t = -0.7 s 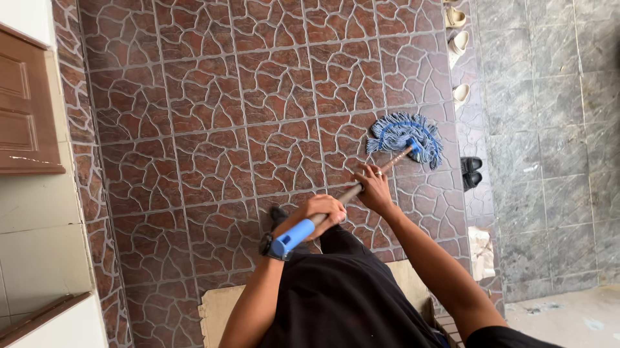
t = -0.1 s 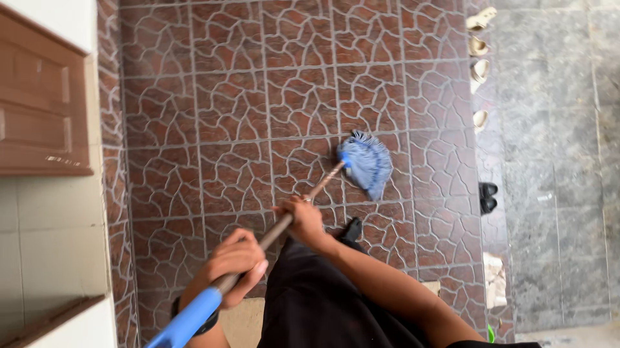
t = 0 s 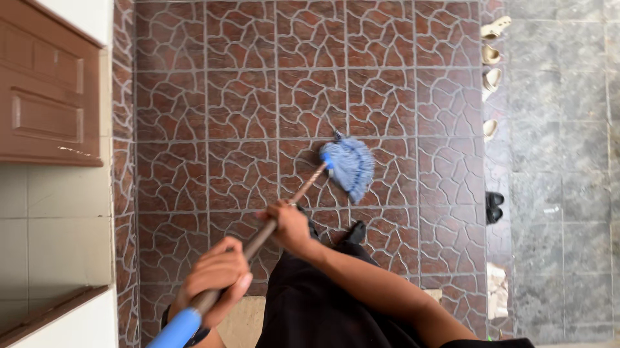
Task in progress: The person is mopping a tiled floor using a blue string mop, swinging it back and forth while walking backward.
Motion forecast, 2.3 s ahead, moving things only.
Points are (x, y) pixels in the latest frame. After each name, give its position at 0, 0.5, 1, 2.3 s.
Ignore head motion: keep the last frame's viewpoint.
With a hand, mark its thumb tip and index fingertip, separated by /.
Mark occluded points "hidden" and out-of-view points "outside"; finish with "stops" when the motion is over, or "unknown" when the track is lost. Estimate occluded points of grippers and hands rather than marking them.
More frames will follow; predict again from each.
blue string mop: (308, 185) (271, 185) (369, 147) (310, 98)
left hand: (247, 275)/(232, 291) (240, 297)/(216, 314) (326, 221)/(310, 223) (285, 157)/(263, 163)
right hand: (259, 217)/(269, 220) (234, 231)/(246, 230) (319, 182)/(328, 187) (276, 135)/(287, 144)

